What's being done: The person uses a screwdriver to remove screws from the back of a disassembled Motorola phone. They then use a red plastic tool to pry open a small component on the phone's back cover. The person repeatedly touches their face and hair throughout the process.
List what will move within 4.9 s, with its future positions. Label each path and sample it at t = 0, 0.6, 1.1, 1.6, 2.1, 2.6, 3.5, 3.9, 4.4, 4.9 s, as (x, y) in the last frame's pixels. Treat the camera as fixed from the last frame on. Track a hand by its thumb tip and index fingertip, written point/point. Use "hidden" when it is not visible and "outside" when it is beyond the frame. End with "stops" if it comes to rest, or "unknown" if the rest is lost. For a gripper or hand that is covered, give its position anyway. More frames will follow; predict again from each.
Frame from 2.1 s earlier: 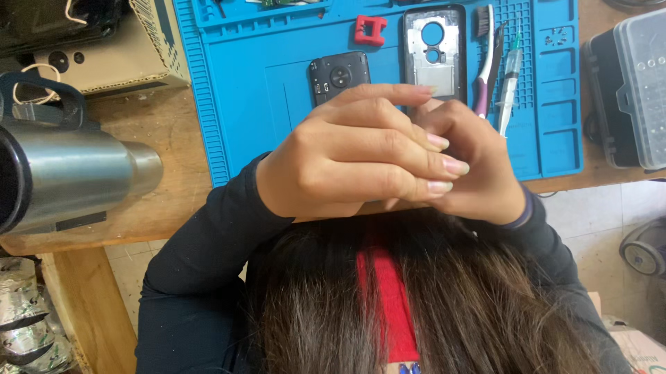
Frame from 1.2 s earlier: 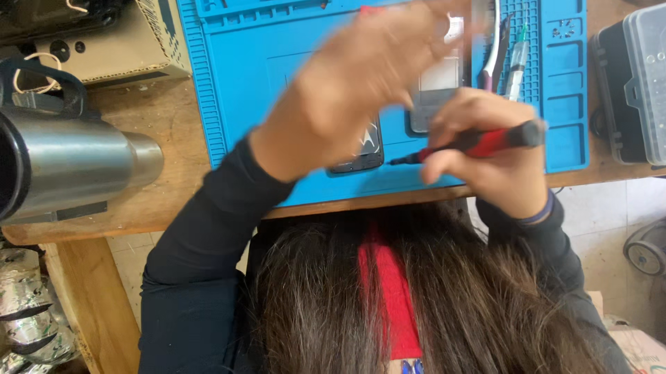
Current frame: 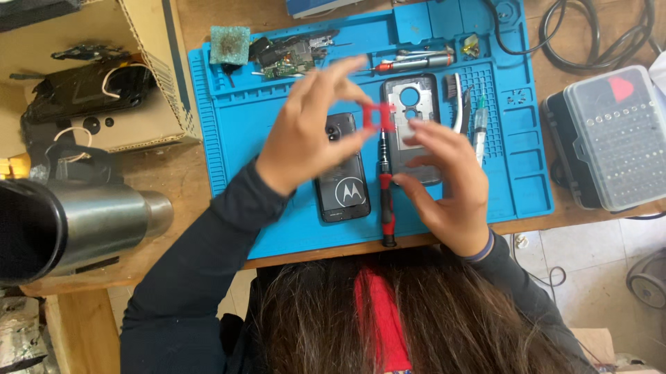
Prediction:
red and black precision screwdriver: (386, 189) (386, 189) (386, 189) (386, 189) (386, 189) (386, 189) (386, 189) (386, 189) (382, 187) (403, 205)
red plastic magnetizer block: (379, 116) (400, 185) (399, 187) (394, 189) (390, 195) (390, 197) (346, 99) (355, 92) stops
left hand: (378, 126)/(363, 63) (371, 185)/(374, 195) (374, 193)/(383, 199) (372, 196)/(377, 199) (359, 213)/(374, 207) (364, 200)/(365, 205) (304, 139)/(289, 142) (303, 138)/(292, 121) (298, 148)/(303, 116) (303, 160)/(309, 142)
right hand: (400, 173)/(415, 133) (406, 213)/(416, 171) (405, 211)/(412, 172) (397, 212)/(405, 171) (400, 213)/(398, 174) (401, 211)/(395, 174) (356, 107)/(347, 85) (383, 153)/(368, 151) (388, 212)/(372, 205) (407, 222)/(442, 205)

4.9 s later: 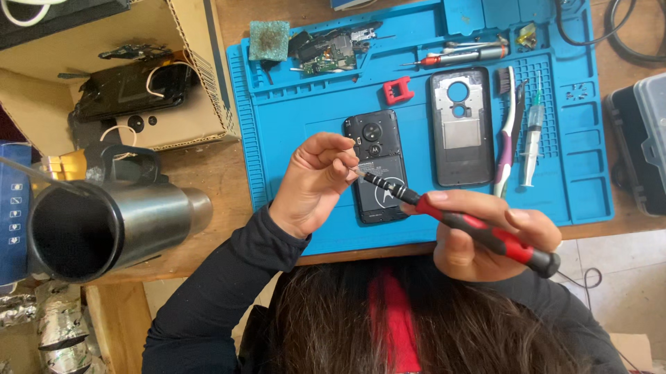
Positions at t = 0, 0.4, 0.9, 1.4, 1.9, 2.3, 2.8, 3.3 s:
red and black precision screwdriver: (458, 216) (455, 210) (454, 212) (446, 216) (481, 206) (509, 218) (490, 231) (478, 225)
left hand: (345, 164)/(350, 145) (343, 165)/(346, 148) (344, 164)/(345, 149) (348, 166)/(339, 146) (349, 161)/(345, 128) (324, 134)/(325, 111) (312, 127)/(318, 121) (316, 135)/(318, 127)
right hand: (465, 236)/(508, 221) (457, 223)/(496, 213) (453, 223)/(492, 217) (441, 230)/(485, 225) (491, 219)/(523, 211) (514, 235)/(574, 195) (495, 243)/(539, 210) (470, 231)/(499, 202)

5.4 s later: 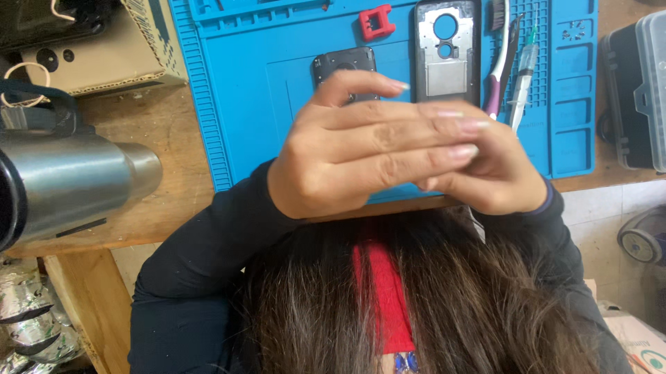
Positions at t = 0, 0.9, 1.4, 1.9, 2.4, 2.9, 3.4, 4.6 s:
left hand: (435, 177)/(470, 156) (426, 189)/(479, 162) (430, 178)/(475, 165) (417, 171)/(467, 164) (436, 183)/(477, 169) (429, 197)/(476, 175) (429, 196)/(476, 183) (377, 38)/(366, 9)
right hand: (417, 179)/(417, 116) (394, 177)/(420, 135) (397, 162)/(430, 156) (404, 152)/(435, 154) (388, 192)/(408, 143) (395, 178)/(473, 167) (419, 143)/(460, 152) (427, 207)/(413, 197)

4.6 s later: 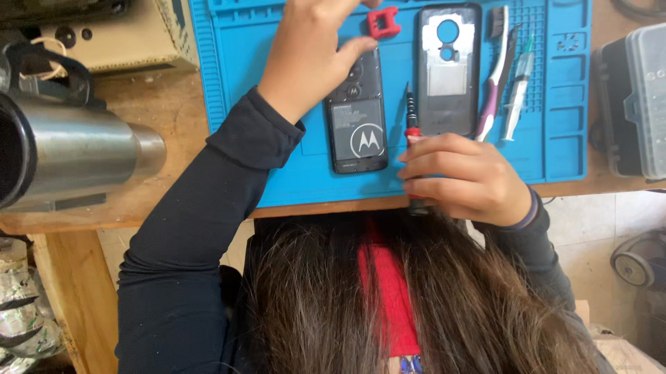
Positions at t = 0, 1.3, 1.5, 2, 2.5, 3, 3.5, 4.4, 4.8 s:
red and black precision screwdriver: (414, 145) (395, 130) stops
red plastic magnetizer block: (383, 23) (441, 133) (434, 138) (431, 137) (427, 137) (425, 140) (418, 147) (384, 19) (385, 19)
left hand: (383, 38)/(375, 8) (406, 131)/(418, 137) (405, 131)/(418, 136) (403, 138)/(410, 143) (398, 136)/(405, 142) (407, 135)/(402, 140) (409, 142)/(393, 140) (317, 0)/(324, 16) (367, 49)/(372, 64)
right hand: (423, 193)/(410, 185) (459, 139)/(462, 101) (449, 148)/(453, 108) (445, 149)/(447, 106) (442, 143)/(433, 100) (436, 145)/(424, 106) (433, 148)/(424, 111) (381, 35)/(377, 2) (397, 64)/(395, 52)

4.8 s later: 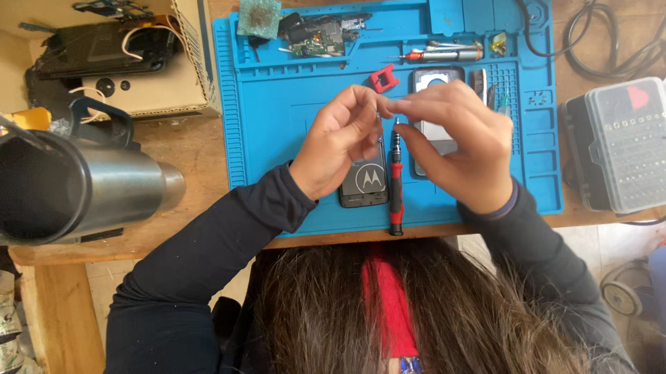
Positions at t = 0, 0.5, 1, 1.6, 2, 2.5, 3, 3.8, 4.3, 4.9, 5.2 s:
red and black precision screwdriver: (395, 179) (395, 179) (395, 179) (395, 179) (397, 170) (433, 176) (461, 189) (454, 177) (494, 195) (458, 225) (448, 218)
left hand: (374, 103)/(378, 114) (382, 123)/(382, 128) (378, 119)/(390, 124) (378, 121)/(386, 122) (371, 112)/(385, 118) (371, 110)/(391, 117) (363, 118)/(386, 125) (365, 117)/(386, 119) (352, 106)/(358, 113) (340, 91)/(346, 81) (341, 93)/(352, 94)
right hand: (400, 117)/(399, 109) (399, 138)/(398, 128) (397, 155)/(396, 130) (408, 178)/(414, 125) (411, 207)/(392, 204) (439, 185)/(442, 190) (458, 202)/(501, 192) (452, 197)/(490, 187) (510, 215)/(532, 192) (458, 222)/(435, 207) (447, 218)/(466, 193)

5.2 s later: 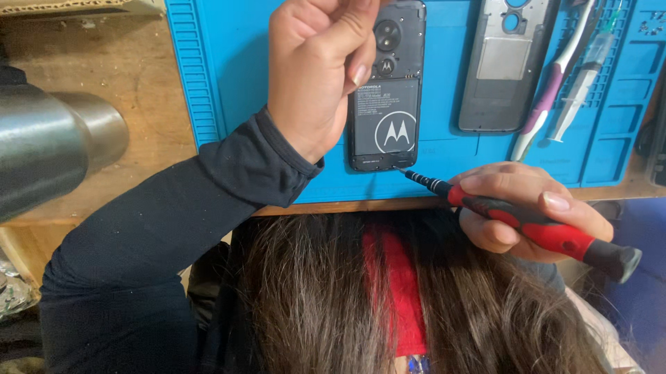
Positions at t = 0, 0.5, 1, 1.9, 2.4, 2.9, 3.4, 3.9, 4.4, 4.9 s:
red and black precision screwdriver: (507, 215) (492, 200) (487, 193) (475, 189) hidden hidden hidden hidden hidden (428, 192)
left hand: outside outside/(397, 7) outside/(389, 18) (482, 158)/(511, 132) (478, 285)/(501, 242) (493, 289)/(516, 250) (494, 265)/(508, 231) (508, 279)/(525, 254) (499, 260)/(510, 242) (469, 237)/(493, 204)
right hand: (493, 201)/(552, 193) (516, 182)/(455, 173) (462, 192)/(482, 165) (423, 188)/(463, 156) (446, 170)/(445, 190) (409, 199)/(451, 195) (400, 199)/(455, 180) (401, 232)/(476, 184) (396, 169)/(477, 163) (376, 185)/(470, 141)

